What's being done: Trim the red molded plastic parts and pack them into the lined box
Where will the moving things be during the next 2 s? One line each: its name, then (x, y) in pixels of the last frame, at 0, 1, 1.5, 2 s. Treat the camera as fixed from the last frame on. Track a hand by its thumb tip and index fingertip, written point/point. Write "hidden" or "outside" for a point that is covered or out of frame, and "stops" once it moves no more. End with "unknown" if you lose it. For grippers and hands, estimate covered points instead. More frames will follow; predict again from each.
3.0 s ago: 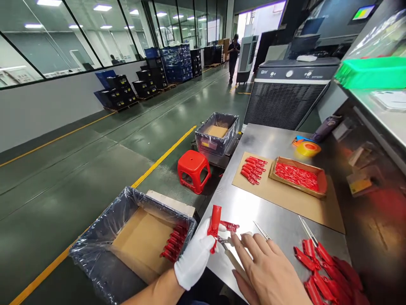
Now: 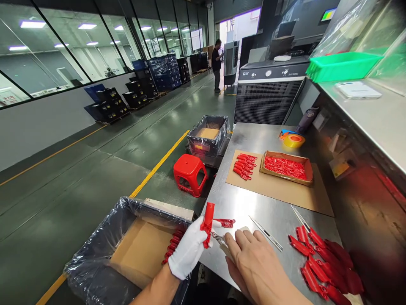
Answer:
red molded plastic part: (207, 224) (255, 173) (242, 198) (242, 210)
cutting pliers with pale handles: (222, 244) hidden hidden (262, 241)
left hand: (213, 235)/(219, 223) (259, 168)/(260, 168) (242, 195)/(248, 191) (243, 209)/(249, 207)

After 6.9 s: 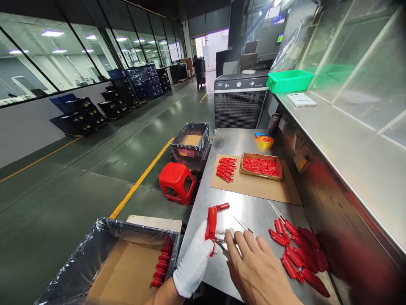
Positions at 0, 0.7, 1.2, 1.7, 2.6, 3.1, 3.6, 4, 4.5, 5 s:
red molded plastic part: (211, 229) (212, 228) (213, 230) (212, 231) (209, 231) (230, 185) (224, 194) (205, 219) (201, 222) (205, 230)
cutting pliers with pale handles: (222, 244) (226, 247) (227, 252) (224, 253) (239, 246) (250, 254) (254, 257) (248, 262) stops
slim metal trimming knife: (242, 225) (242, 225) (242, 225) (242, 225) (242, 225) (242, 225) (242, 225) (240, 220) (239, 220) (231, 213)
left hand: (221, 243)/(228, 228) (218, 244)/(227, 229) (220, 245)/(229, 227) (219, 246)/(229, 226) (216, 246)/(220, 219) (233, 179)/(234, 181) (223, 191)/(228, 188) (204, 212)/(210, 210) (197, 212)/(206, 215) (208, 222)/(214, 225)
right hand: (238, 255)/(227, 232) (234, 252)/(228, 241) (234, 254)/(228, 243) (235, 252)/(228, 242) (239, 248)/(237, 240) unknown

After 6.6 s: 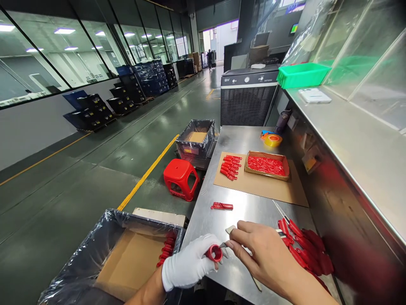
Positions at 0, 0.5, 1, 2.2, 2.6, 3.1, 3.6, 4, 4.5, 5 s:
red molded plastic part: (214, 254) (214, 256) (210, 249) (208, 241) (210, 248) (211, 247) (208, 241) (213, 244) (224, 245) (203, 230)
slim metal trimming knife: (227, 244) (227, 249) (223, 258) (224, 243) (224, 246) (225, 247) (221, 254) (232, 258) (254, 238) (230, 226)
left hand: (220, 264)/(215, 262) (218, 267)/(216, 265) (217, 259)/(216, 258) (218, 248)/(214, 244) (218, 254)/(212, 255) (219, 252)/(212, 254) (217, 243)/(212, 247) (226, 245)/(216, 250) (223, 227)/(225, 224) (209, 217)/(211, 216)
right hand: (229, 240)/(236, 250) (229, 244)/(239, 256) (227, 249)/(238, 265) (231, 237)/(231, 246) (227, 238)/(233, 250) (228, 240)/(236, 251) (224, 246)/(231, 261) (219, 251)/(214, 254) (248, 235)/(248, 242) (232, 229)/(230, 227)

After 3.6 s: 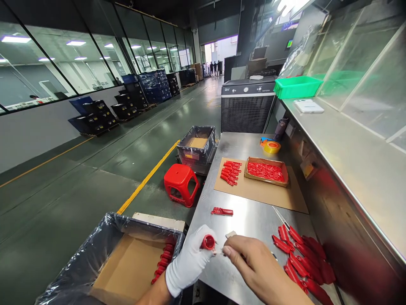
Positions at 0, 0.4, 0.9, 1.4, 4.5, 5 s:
red molded plastic part: (208, 243) (213, 246) (225, 248) (204, 233) hidden hidden
slim metal trimming knife: (221, 252) (230, 254) (251, 241) (230, 232) (224, 224) (229, 218)
left hand: (218, 244)/(212, 249) (226, 246)/(216, 252) (223, 230)/(225, 228) (209, 221)/(211, 220) unknown
right hand: (224, 247)/(231, 263) (219, 252)/(215, 256) (248, 240)/(249, 247) (232, 234)/(230, 232) (225, 220)/(226, 225) unknown

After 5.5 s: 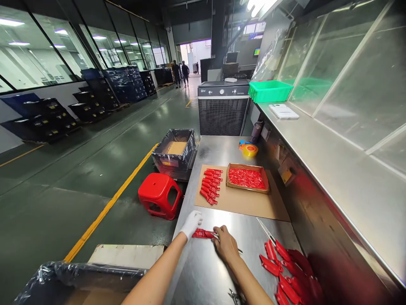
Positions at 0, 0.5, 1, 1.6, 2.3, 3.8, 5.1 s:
red molded plastic part: (204, 234) (207, 271) outside outside outside outside outside
slim metal trimming knife: (218, 237) (214, 261) (222, 292) (222, 301) outside (232, 288) outside
left hand: (206, 216)/(206, 218) (212, 283)/(210, 281) outside outside outside outside outside
right hand: (216, 239)/(215, 232) (216, 271)/(206, 260) (224, 288)/(229, 301) (225, 296)/outside outside (219, 295)/(222, 302) outside

